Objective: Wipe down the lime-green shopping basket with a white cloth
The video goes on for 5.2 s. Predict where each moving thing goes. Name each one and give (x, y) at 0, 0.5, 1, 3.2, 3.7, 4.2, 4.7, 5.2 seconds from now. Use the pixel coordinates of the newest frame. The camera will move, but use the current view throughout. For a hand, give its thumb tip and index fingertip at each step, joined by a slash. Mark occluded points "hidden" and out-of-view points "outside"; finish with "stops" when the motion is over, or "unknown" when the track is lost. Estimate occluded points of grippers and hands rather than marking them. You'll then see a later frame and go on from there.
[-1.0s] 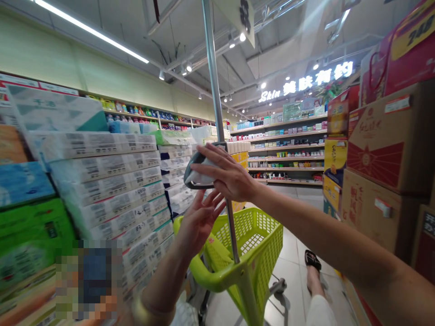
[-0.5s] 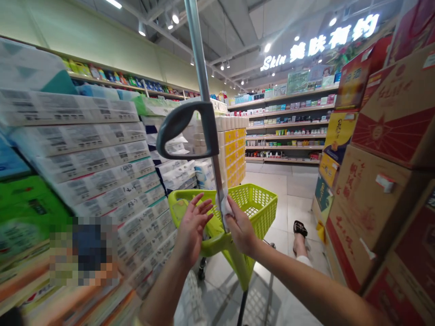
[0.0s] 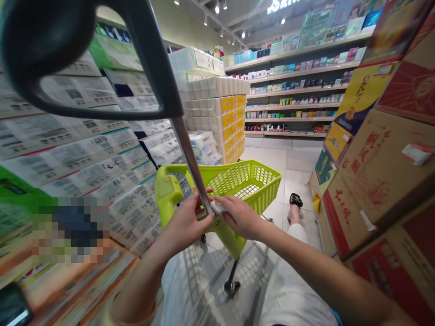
lime-green shopping basket cart: (228, 195) (223, 192) (222, 190) (220, 193) (219, 193) (220, 195) (223, 195) (225, 198)
white cloth: (217, 207) (204, 211) (215, 208) (216, 208) (196, 215) stops
left hand: (216, 214)/(215, 193) (207, 212)/(206, 212) (206, 215)/(205, 216) unknown
right hand: (226, 212)/(213, 200) (208, 222)/(200, 210) (215, 212)/(215, 197) (223, 213)/(217, 207) (207, 225)/(198, 214) (198, 224)/(189, 216) (196, 223)/(190, 215) (198, 222)/(192, 211)

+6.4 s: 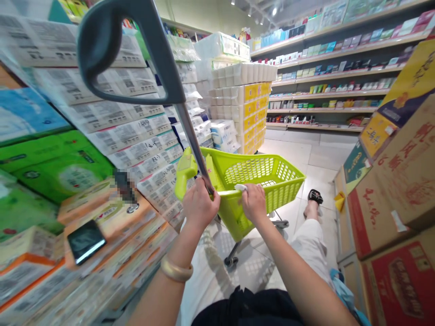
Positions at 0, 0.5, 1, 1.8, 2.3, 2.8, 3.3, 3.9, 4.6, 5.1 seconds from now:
lime-green shopping basket cart: (245, 184) (251, 193) (254, 194) (261, 196) (263, 198) (266, 201) (268, 209) (269, 212) (266, 207) (265, 208)
white cloth: (241, 188) (245, 195) (244, 198) (250, 202) (228, 201) (230, 206) (230, 216) (239, 213) (258, 206) (255, 209)
left hand: (213, 191)/(207, 183) (211, 200)/(204, 195) (213, 202)/(205, 198) (218, 199)/(211, 193) (217, 200)/(209, 192) (220, 202)/(211, 196) (222, 208)/(215, 200) (220, 210)/(212, 201) (219, 209)/(212, 204) (219, 210)/(211, 205)
right hand: (244, 190)/(240, 189) (249, 197)/(244, 196) (249, 202)/(243, 197) (259, 205)/(251, 203) (229, 203)/(226, 198) (233, 211)/(227, 204) (230, 219)/(224, 211) (245, 218)/(238, 212) (261, 209)/(255, 205) (258, 216)/(251, 207)

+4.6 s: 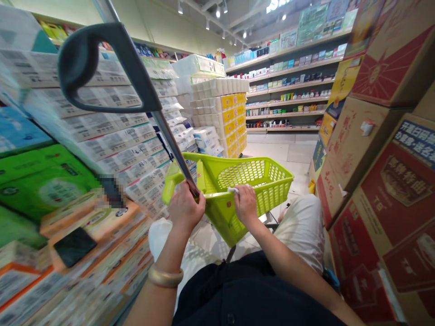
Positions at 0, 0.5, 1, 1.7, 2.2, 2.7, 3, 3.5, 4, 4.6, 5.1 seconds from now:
white cloth: (233, 190) (230, 192) (228, 194) (227, 193) (226, 189) (244, 189) (228, 191) (241, 192) (221, 196) (219, 196) (237, 191)
left hand: (200, 193)/(194, 189) (199, 194)/(193, 190) (199, 194)/(193, 191) (192, 191)/(173, 173) (216, 206)/(220, 186) (216, 205)/(222, 183) (216, 204)/(221, 185) (212, 207)/(217, 186) (210, 209)/(215, 189) stops
right hand: (235, 192)/(231, 190) (233, 197)/(227, 191) (232, 198)/(226, 192) (230, 197)/(225, 192) (221, 207)/(215, 202) (244, 198)/(239, 192) (217, 205)/(210, 201) (245, 186)/(242, 190) (223, 195)/(218, 192) (221, 202)/(215, 193) (240, 194)/(235, 189)

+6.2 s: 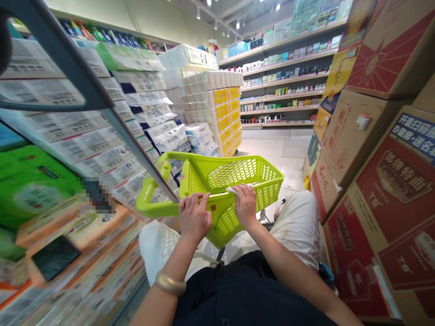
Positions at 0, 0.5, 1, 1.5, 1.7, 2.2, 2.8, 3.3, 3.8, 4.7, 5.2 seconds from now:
lime-green shopping basket cart: (223, 189) (222, 189) (220, 189) (216, 190) (214, 190) (208, 190) (202, 189) (201, 189) stops
white cloth: (232, 190) (215, 195) (232, 189) (238, 190) (221, 194) (240, 192) (238, 196) (223, 198) (212, 200) (235, 200) (215, 200)
left hand: (203, 210)/(208, 194) (203, 210)/(208, 194) (200, 206)/(205, 192) (189, 204)/(194, 193) (186, 203)/(190, 195) (188, 201)/(188, 191) (211, 212)/(212, 193) (208, 214)/(212, 194) stops
right hand: (236, 194)/(230, 189) (219, 203)/(212, 192) (235, 192)/(229, 186) (243, 192)/(237, 188) (227, 197)/(221, 192) (245, 195)/(239, 190) (244, 201)/(237, 193) (230, 202)/(223, 195) (216, 203)/(210, 198) (242, 205)/(233, 197) (222, 205)/(215, 198)

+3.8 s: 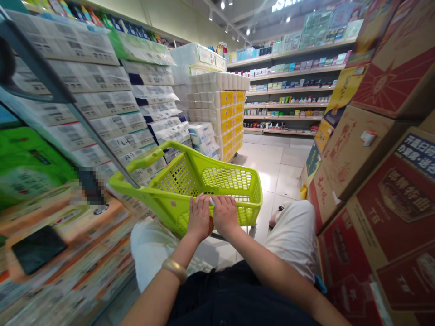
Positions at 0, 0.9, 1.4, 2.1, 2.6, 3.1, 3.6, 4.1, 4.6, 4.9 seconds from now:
lime-green shopping basket cart: (200, 190) (199, 190) (198, 190) (198, 191) (198, 191) (206, 188) (212, 188) (222, 184) (222, 185) (222, 190)
white cloth: (212, 202) (235, 203) (215, 202) (224, 202) (246, 201) (254, 203) (253, 207) (251, 211) (225, 226) (240, 211)
left hand: (208, 217)/(211, 198) (206, 217)/(210, 197) (207, 217)/(209, 198) (206, 219)/(209, 198) (207, 220)/(212, 197) (212, 217)/(218, 194) (210, 214)/(218, 193) (209, 207)/(218, 188) (215, 223)/(220, 201) (214, 231)/(218, 211)
right hand: (215, 205)/(210, 199) (241, 209)/(234, 200) (221, 208)/(215, 200) (228, 209)/(221, 201) (251, 206)/(244, 199) (259, 208)/(253, 201) (258, 212)/(252, 205) (257, 216)/(249, 206) (234, 230)/(221, 222) (248, 215)/(238, 207)

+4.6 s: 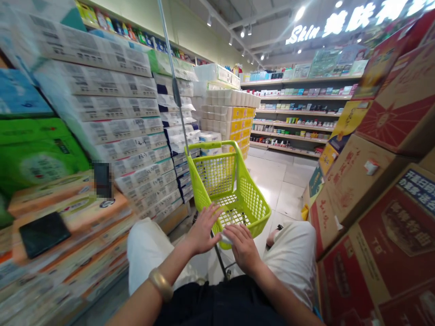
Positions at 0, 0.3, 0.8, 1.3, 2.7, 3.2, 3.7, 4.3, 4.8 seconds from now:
lime-green shopping basket cart: (228, 195) (226, 200) stops
white cloth: (226, 237) (242, 224) (223, 228) (210, 232) (239, 227) (237, 228) (231, 230) (240, 226) (244, 230)
left hand: (216, 233)/(223, 211) (214, 241)/(220, 220) (205, 232)/(213, 219) (203, 237)/(210, 224) (204, 240)/(212, 226) (204, 241)/(212, 227) stops
right hand: (234, 242)/(222, 232) (250, 229)/(241, 219) (230, 231)/(222, 224) (217, 234)/(208, 228) (246, 232)/(238, 224) (243, 232)/(235, 223) (238, 235)/(229, 227) (247, 232)/(239, 223) (249, 235)/(242, 227)

